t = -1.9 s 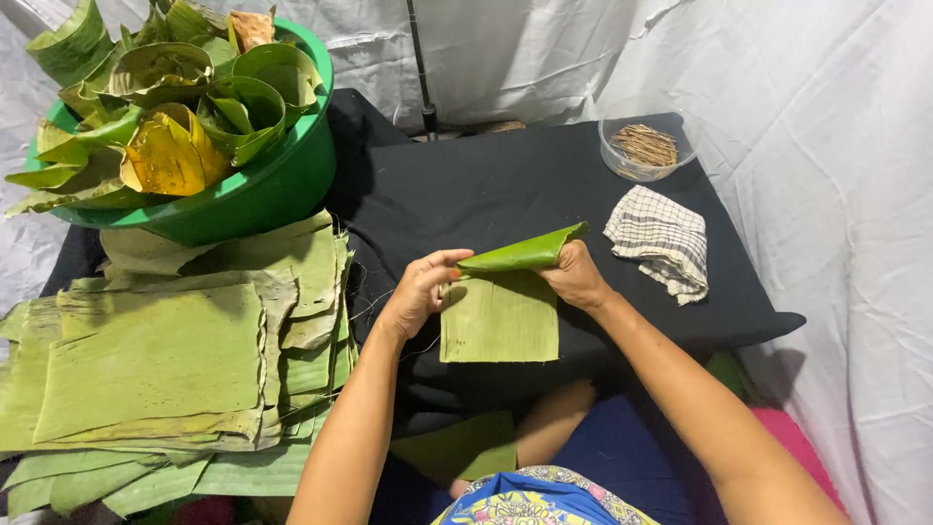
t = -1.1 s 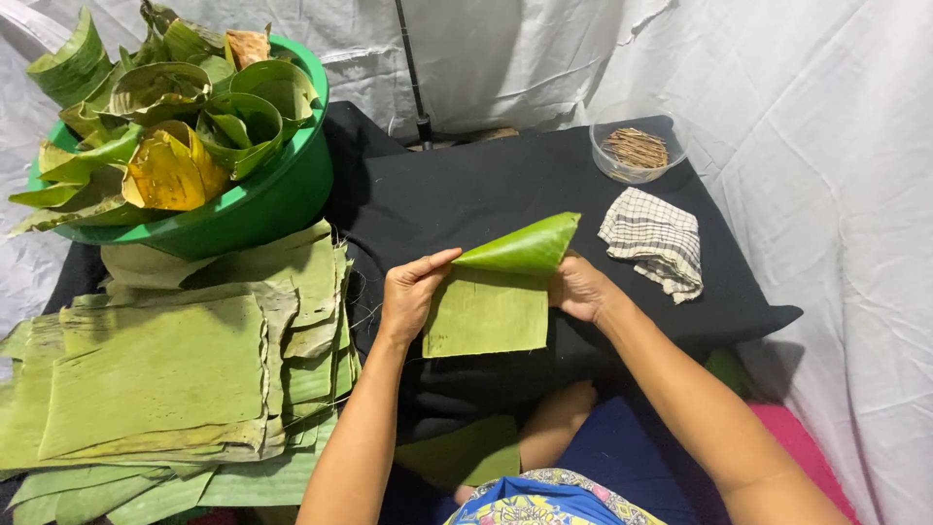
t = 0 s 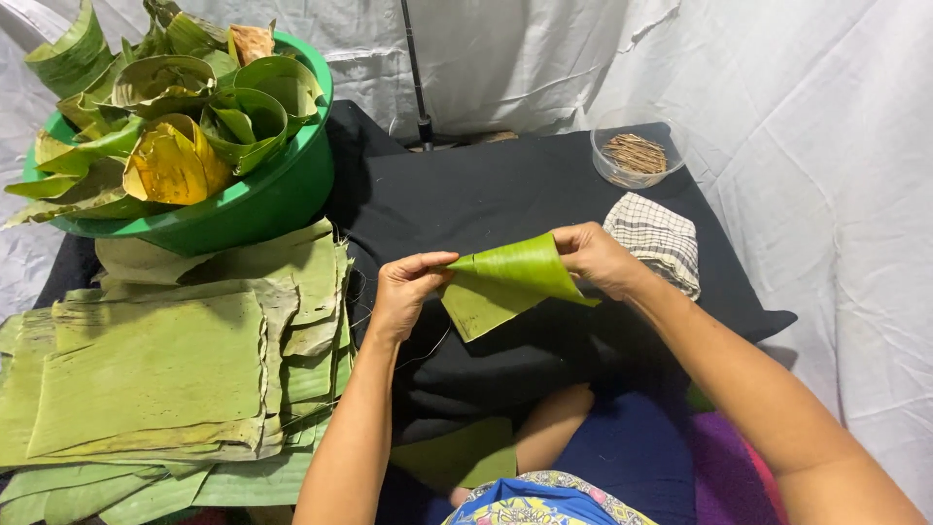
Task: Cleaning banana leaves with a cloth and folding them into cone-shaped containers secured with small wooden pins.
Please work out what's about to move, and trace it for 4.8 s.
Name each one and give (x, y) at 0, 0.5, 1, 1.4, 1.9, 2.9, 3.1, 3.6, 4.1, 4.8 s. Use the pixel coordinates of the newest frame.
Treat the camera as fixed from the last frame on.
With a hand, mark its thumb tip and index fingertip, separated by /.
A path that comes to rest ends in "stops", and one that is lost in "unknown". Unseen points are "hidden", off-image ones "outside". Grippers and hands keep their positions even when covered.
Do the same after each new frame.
banana leaf rolled into a cone: (513, 277) (519, 284) (502, 264) (497, 281) (452, 211) (535, 227) (551, 220) (560, 183) (552, 193) (558, 142)
left hand: (455, 276)/(452, 257) (475, 303)/(482, 267) (480, 297)/(483, 264) (494, 325)/(503, 281) (453, 250)/(419, 210) (526, 271)/(470, 195) (554, 259)/(539, 232) (574, 212)/(556, 203) (562, 222)/(536, 195) (570, 157)/(525, 129)
right hand: (539, 268)/(535, 254) (529, 237)/(506, 257) (531, 239)/(501, 221) (524, 228)/(482, 248) (495, 219)/(495, 198) (572, 205)/(563, 196) (586, 190)/(575, 158) (567, 238)/(568, 213) (593, 223)/(589, 204) (629, 154)/(625, 139)

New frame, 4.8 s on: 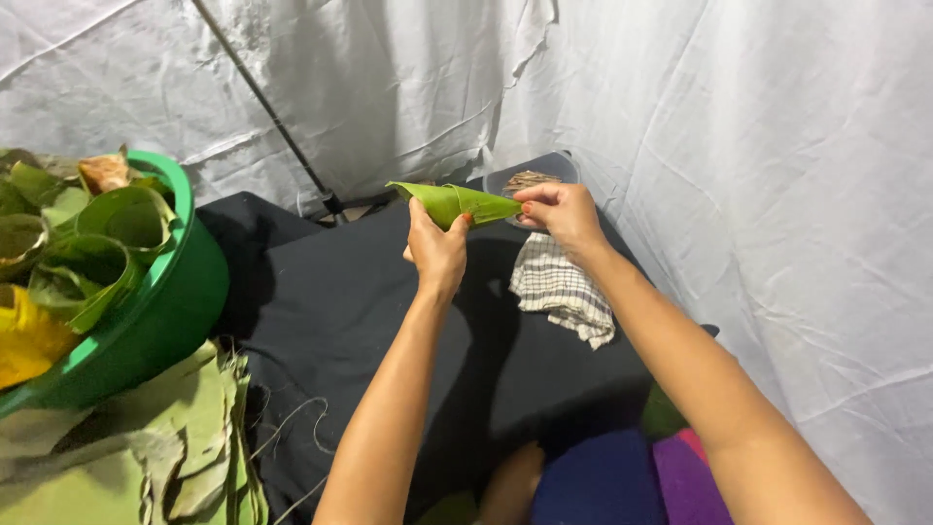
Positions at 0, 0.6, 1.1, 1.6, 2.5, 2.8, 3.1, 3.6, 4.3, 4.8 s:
banana leaf rolled into a cone: (455, 204) (476, 197) (474, 198) (471, 197) (465, 201) (466, 204) (471, 207) (463, 206) (457, 208) (444, 223)
small wooden pin: hidden hidden hidden (534, 168) (484, 210) (485, 212) (484, 214) (477, 215) (474, 222) hidden
left hand: (470, 217)/(421, 196) (469, 207)/(470, 199) (472, 209)/(471, 196) (471, 208)/(469, 193) (468, 200)/(463, 187) (464, 199)/(459, 193) (467, 206)/(456, 198) (465, 211)/(458, 199) (457, 215)/(450, 198) (439, 259)/(467, 259)
right hand: (525, 206)/(519, 192) (540, 199)/(537, 196) (534, 211)/(540, 204) (540, 174)/(531, 168) (489, 213)/(489, 210) (490, 217)/(487, 211) (490, 219)/(487, 214) (484, 220)/(483, 217) (477, 223)/(484, 216) (485, 277)/(468, 241)

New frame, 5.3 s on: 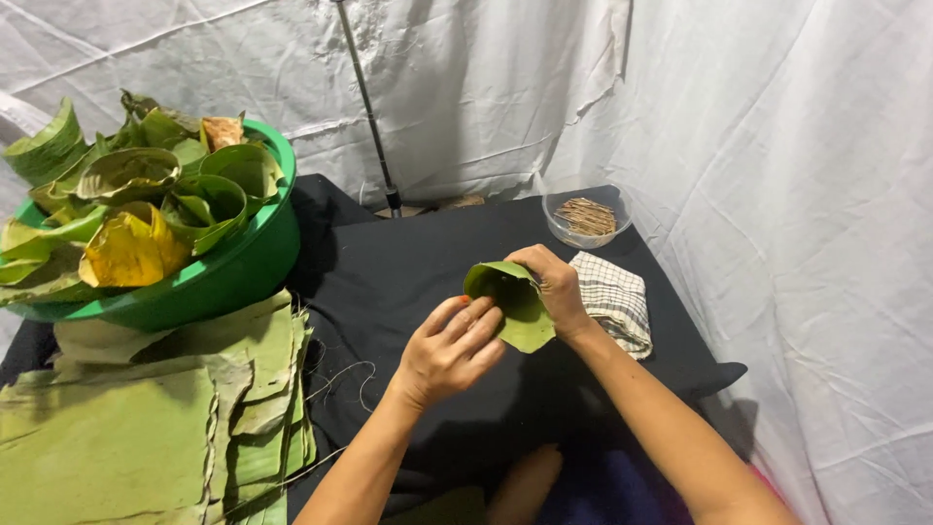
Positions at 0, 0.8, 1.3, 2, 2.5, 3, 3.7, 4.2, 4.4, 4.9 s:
banana leaf rolled into a cone: (512, 302) (490, 318) (487, 302) (467, 241) (460, 289) (452, 300) (454, 331) (392, 306) (369, 299) (325, 98)
left hand: (501, 328)/(500, 335) (465, 298)/(476, 279) (506, 313)/(486, 265) (473, 285)/(456, 252) (436, 294)/(450, 292) (416, 296)/(428, 298) (371, 346)/(375, 317) (321, 354)/(315, 319) (305, 323)/(291, 289) (308, 139)/(284, 78)
right hand: (499, 274)/(504, 269) (467, 278)/(478, 276) (470, 285)/(472, 279) (454, 310)/(468, 290) (499, 251)/(476, 238) (489, 283)/(473, 264) (488, 304)/(474, 284) (427, 281)/(414, 241) (396, 276)/(376, 256) (350, 94)/(340, 75)

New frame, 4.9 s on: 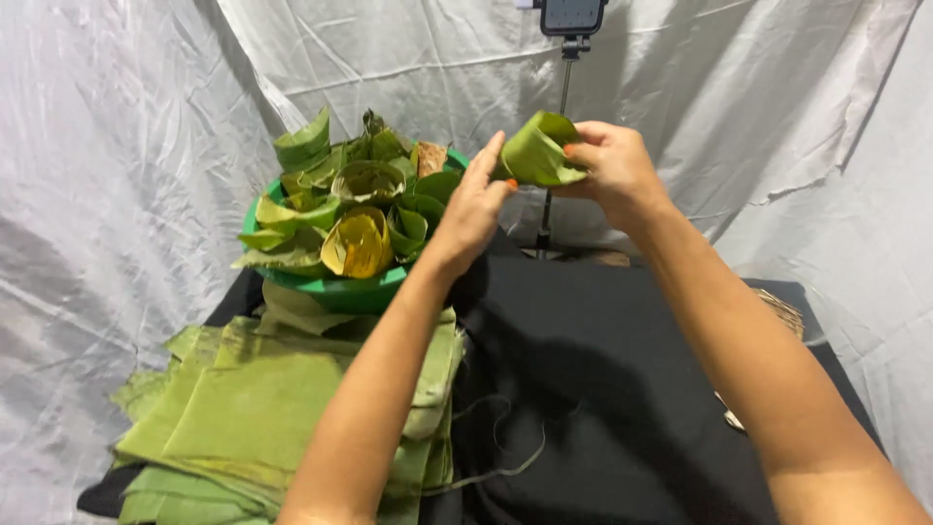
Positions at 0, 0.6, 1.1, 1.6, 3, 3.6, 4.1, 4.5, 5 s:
banana leaf rolled into a cone: (541, 152) (470, 105) (443, 153) (454, 153) (455, 163) stops
cracked banana leaf sheet: hidden hidden hidden hidden hidden hidden (222, 394) (219, 400) (198, 433)
smooth banana leaf sheet: (270, 405) (270, 405) (270, 405) (270, 405) (270, 405) (298, 420) (335, 404) (348, 384) (360, 377)
left hand: (516, 186)/(506, 128) (456, 78)/(456, 83) (432, 135)/(414, 126) (451, 165)/(447, 141) (267, 329)/(265, 303) (224, 440)/(217, 414) (257, 420)/(254, 404) (228, 406)/(229, 394) (97, 465)/(84, 439)
right hand: (563, 151)/(555, 132) (491, 91)/(483, 93) (459, 143)/(454, 146) (460, 154)/(466, 148) (425, 289)/(416, 266) (385, 386)/(373, 358) (425, 358)/(418, 344) (442, 331)/(435, 327) (445, 329)/(437, 325)

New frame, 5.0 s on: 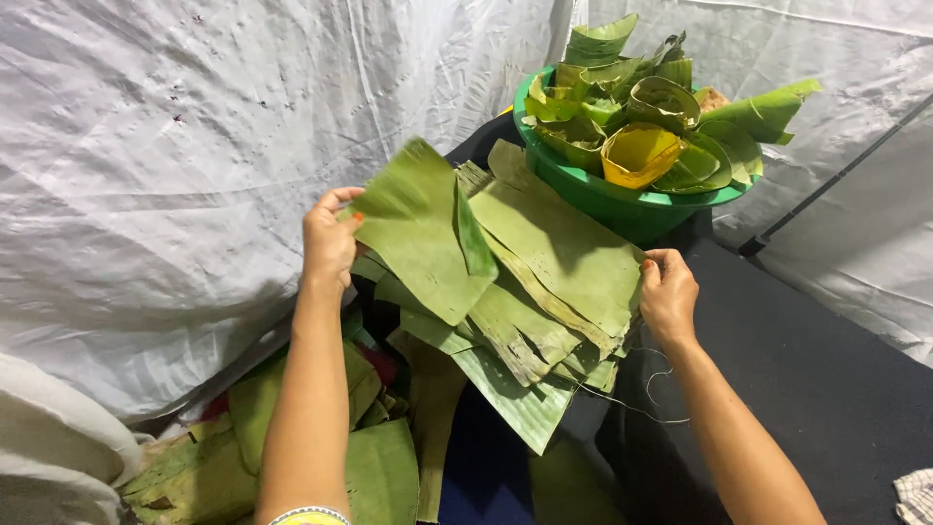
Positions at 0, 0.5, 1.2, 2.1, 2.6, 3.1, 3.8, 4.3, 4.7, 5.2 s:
white checked cloth: (913, 496) (913, 496) (913, 496) (913, 496) (913, 496) (913, 496) (913, 496) outside (923, 521) (784, 383)
cracked banana leaf sheet: (423, 233) (446, 230) (462, 253) (540, 248) (530, 266) (566, 275) (756, 356) (785, 398) stops
left hand: (357, 215)/(358, 191) (462, 238)/(464, 212) (407, 219)/(376, 198) (423, 244)/(427, 227) (427, 228)/(411, 205) (447, 229)/(452, 223) (622, 286)/(629, 278) (661, 325)/(671, 298) (743, 387)/(738, 350) (748, 408)/(737, 352)
right hand: (650, 264)/(643, 258) (620, 249)/(623, 239) (544, 333)/(529, 330) (615, 314)/(605, 304) (639, 286)/(664, 265) (698, 305)/(718, 284) (927, 429)/outside outside outside (773, 396)/(787, 368)

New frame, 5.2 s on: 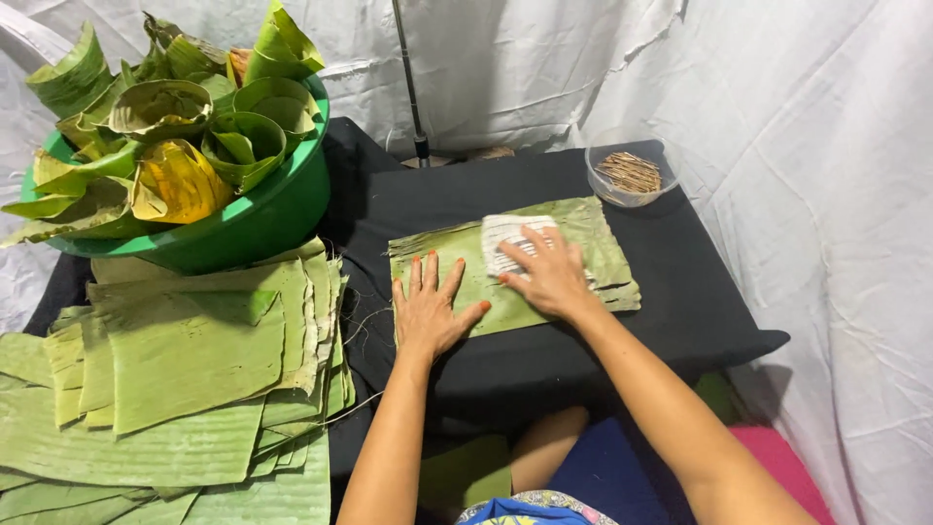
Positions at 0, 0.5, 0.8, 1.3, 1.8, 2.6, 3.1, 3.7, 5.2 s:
white checked cloth: (522, 245) (525, 248) (589, 234) (600, 247) (567, 222) (599, 243) (574, 220) (579, 258) (616, 245)
right hand: (504, 274)/(498, 245) (522, 273)/(505, 249) (591, 255)/(573, 236) (604, 272)/(582, 251) (571, 245)/(546, 225) (601, 265)/(580, 242) (578, 243)/(552, 226) (582, 280)/(556, 259) (614, 266)/(596, 249)

